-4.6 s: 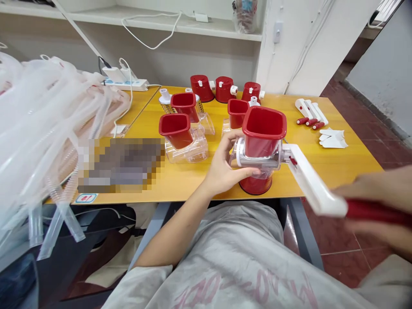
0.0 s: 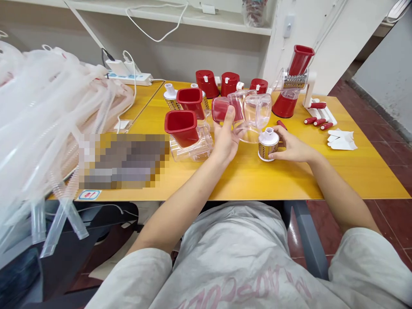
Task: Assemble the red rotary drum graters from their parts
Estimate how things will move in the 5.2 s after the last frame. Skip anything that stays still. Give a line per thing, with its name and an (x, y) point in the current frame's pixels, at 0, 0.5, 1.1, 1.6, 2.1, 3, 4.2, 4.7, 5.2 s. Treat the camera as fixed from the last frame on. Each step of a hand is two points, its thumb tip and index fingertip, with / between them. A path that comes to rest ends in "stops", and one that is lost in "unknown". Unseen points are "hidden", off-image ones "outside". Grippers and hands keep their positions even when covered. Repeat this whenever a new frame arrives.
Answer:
clear grater housing with red hopper: (239, 112) (240, 105) (252, 136) (259, 134) (271, 124) (272, 126) (253, 97) (252, 80) (269, 113)
metal grating drum with white ends: (268, 144) (252, 149) (256, 149) (256, 151) (268, 133) (267, 135) (254, 116) (258, 104) (259, 131)
red suction base: (259, 86) (259, 86) (259, 86) (259, 86) (259, 86) (259, 86) hidden (257, 147) (255, 152)
left hand: (233, 103)/(226, 102) (243, 104)/(218, 94) (261, 146)/(233, 122) (262, 164)/(251, 138) (268, 133)/(249, 88) (268, 146)/(245, 98) (239, 133)/(221, 105) (250, 125)/(241, 104) (271, 148)/(272, 146)
right hand: (268, 159)/(265, 135) (248, 165)/(248, 144) (267, 151)/(261, 117) (267, 150)/(269, 122) (270, 146)/(269, 125) (267, 148)/(268, 125) unknown

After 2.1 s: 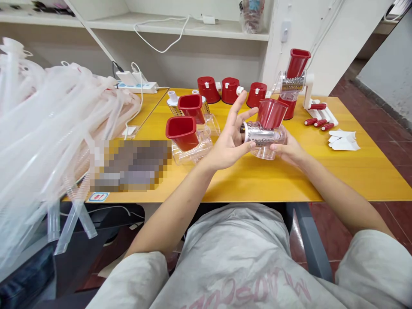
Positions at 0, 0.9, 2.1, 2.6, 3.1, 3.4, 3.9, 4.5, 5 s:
clear grater housing with red hopper: (269, 126) (269, 129) (247, 101) (245, 86) (265, 116) (268, 116) (268, 109) (265, 108) (270, 113)
metal grating drum with white ends: (263, 136) (264, 138) (249, 120) (252, 108) (257, 134) (262, 141) (269, 144) (287, 175) (287, 175)
red suction base: (257, 94) (257, 94) hidden (255, 149) (249, 155) (249, 155) (249, 155) (249, 155) (257, 151)
left hand: (263, 136)/(245, 92) (265, 149)/(242, 103) (235, 137)/(217, 110) (245, 128)/(236, 108) (268, 150)/(269, 148) (271, 158)/(279, 137) (255, 159)/(240, 127) (281, 173)/(242, 138) (264, 160)/(254, 137)

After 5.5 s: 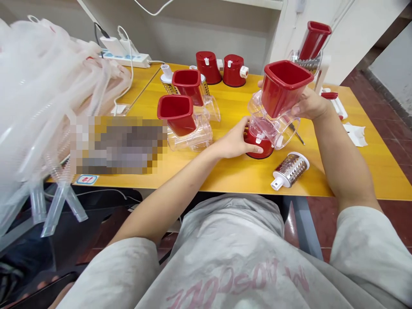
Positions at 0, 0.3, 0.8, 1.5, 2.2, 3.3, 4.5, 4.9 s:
clear grater housing with red hopper: (279, 103) (280, 102) (271, 106) (272, 104) (273, 107) (268, 112) (274, 117) (268, 114)
metal grating drum with white ends: (290, 170) (290, 170) (290, 170) (290, 170) (244, 170) (252, 125) (270, 133) (266, 131)
red suction base: (259, 142) (258, 141) (260, 145) (261, 158) stops
white crank handle with red grip: (324, 107) (324, 107) (324, 107) (324, 107) (324, 107) (324, 107) (321, 107) (313, 109)
left hand: (263, 152)/(260, 122) (264, 151)/(261, 121) (271, 151)/(266, 123) (285, 196)/(279, 167) (252, 191)/(233, 171) (259, 140)/(247, 124) (264, 132)/(269, 136) (259, 132)/(262, 134)
right hand: (291, 117)/(266, 101) (287, 120)/(272, 106) (276, 129)/(267, 93) (266, 130)/(275, 86) (270, 140)/(275, 101) (256, 149)/(278, 102) (323, 103)/(324, 108) (307, 117)/(317, 109)

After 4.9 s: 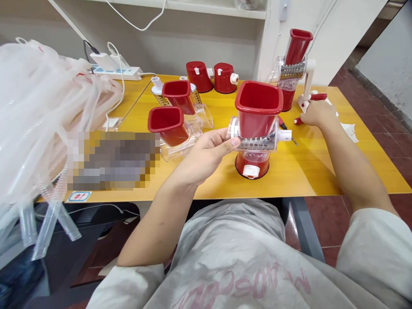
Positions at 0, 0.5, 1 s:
clear grater housing with red hopper: (257, 121) (257, 121) (235, 117)
metal grating drum with white ends: (256, 137) (255, 138) (237, 134)
white crank handle with red grip: (305, 110) (307, 123) (300, 156)
left hand: (248, 139)/(253, 140) (249, 143)/(244, 141) (224, 126)/(227, 123)
right hand: (300, 118)/(308, 110) (304, 126)/(314, 108) (304, 142)/(289, 150)

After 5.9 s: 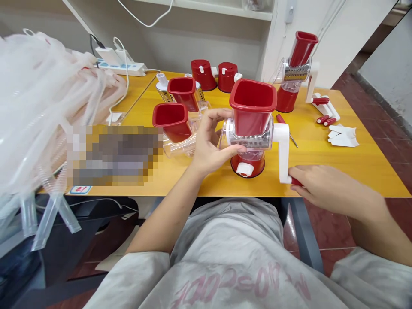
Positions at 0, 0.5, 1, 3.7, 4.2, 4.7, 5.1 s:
clear grater housing with red hopper: (252, 122) (252, 120) (255, 112) (262, 62) stops
metal grating drum with white ends: (249, 138) (248, 135) (252, 126) (256, 83) stops
white crank handle with red grip: (284, 154) (280, 132) (274, 101) stops
clear grater housing with red hopper: (176, 129) (176, 129) (176, 129) (183, 138) (186, 139) (202, 140) (191, 137)
red suction base: (227, 76) (227, 76) (227, 76) (225, 78) (220, 61) (224, 80) (241, 158)
left hand: (245, 154)/(227, 117) (246, 155)/(228, 116) (247, 149)/(230, 110) (202, 166)/(163, 120) (203, 164)/(174, 125) (203, 167)/(193, 136) (192, 171)/(183, 137)

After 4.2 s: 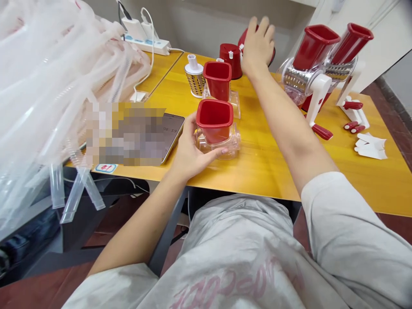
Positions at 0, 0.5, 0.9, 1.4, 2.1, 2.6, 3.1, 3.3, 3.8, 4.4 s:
clear grater housing with red hopper: (216, 129) (229, 131) (225, 127) (287, 93) (287, 117) (287, 117) (290, 117) (290, 118) (289, 115) (285, 117)
red suction base: (256, 48) (305, 71) (271, 156) (279, 160) (267, 161) (270, 164) (273, 164) (273, 164) (274, 166) (268, 165)
left hand: (229, 156)/(204, 112) (227, 159)/(220, 126) (222, 163)/(215, 126) unknown
right hand: (232, 33)/(247, 15) (280, 103)/(307, 21) (265, 174)/(271, 135) (286, 147)/(293, 61) (296, 164)/(284, 119) (275, 159)/(300, 140) (293, 158)/(290, 123) (290, 164)/(280, 139) (273, 162)/(280, 142) (269, 161)/(282, 142)

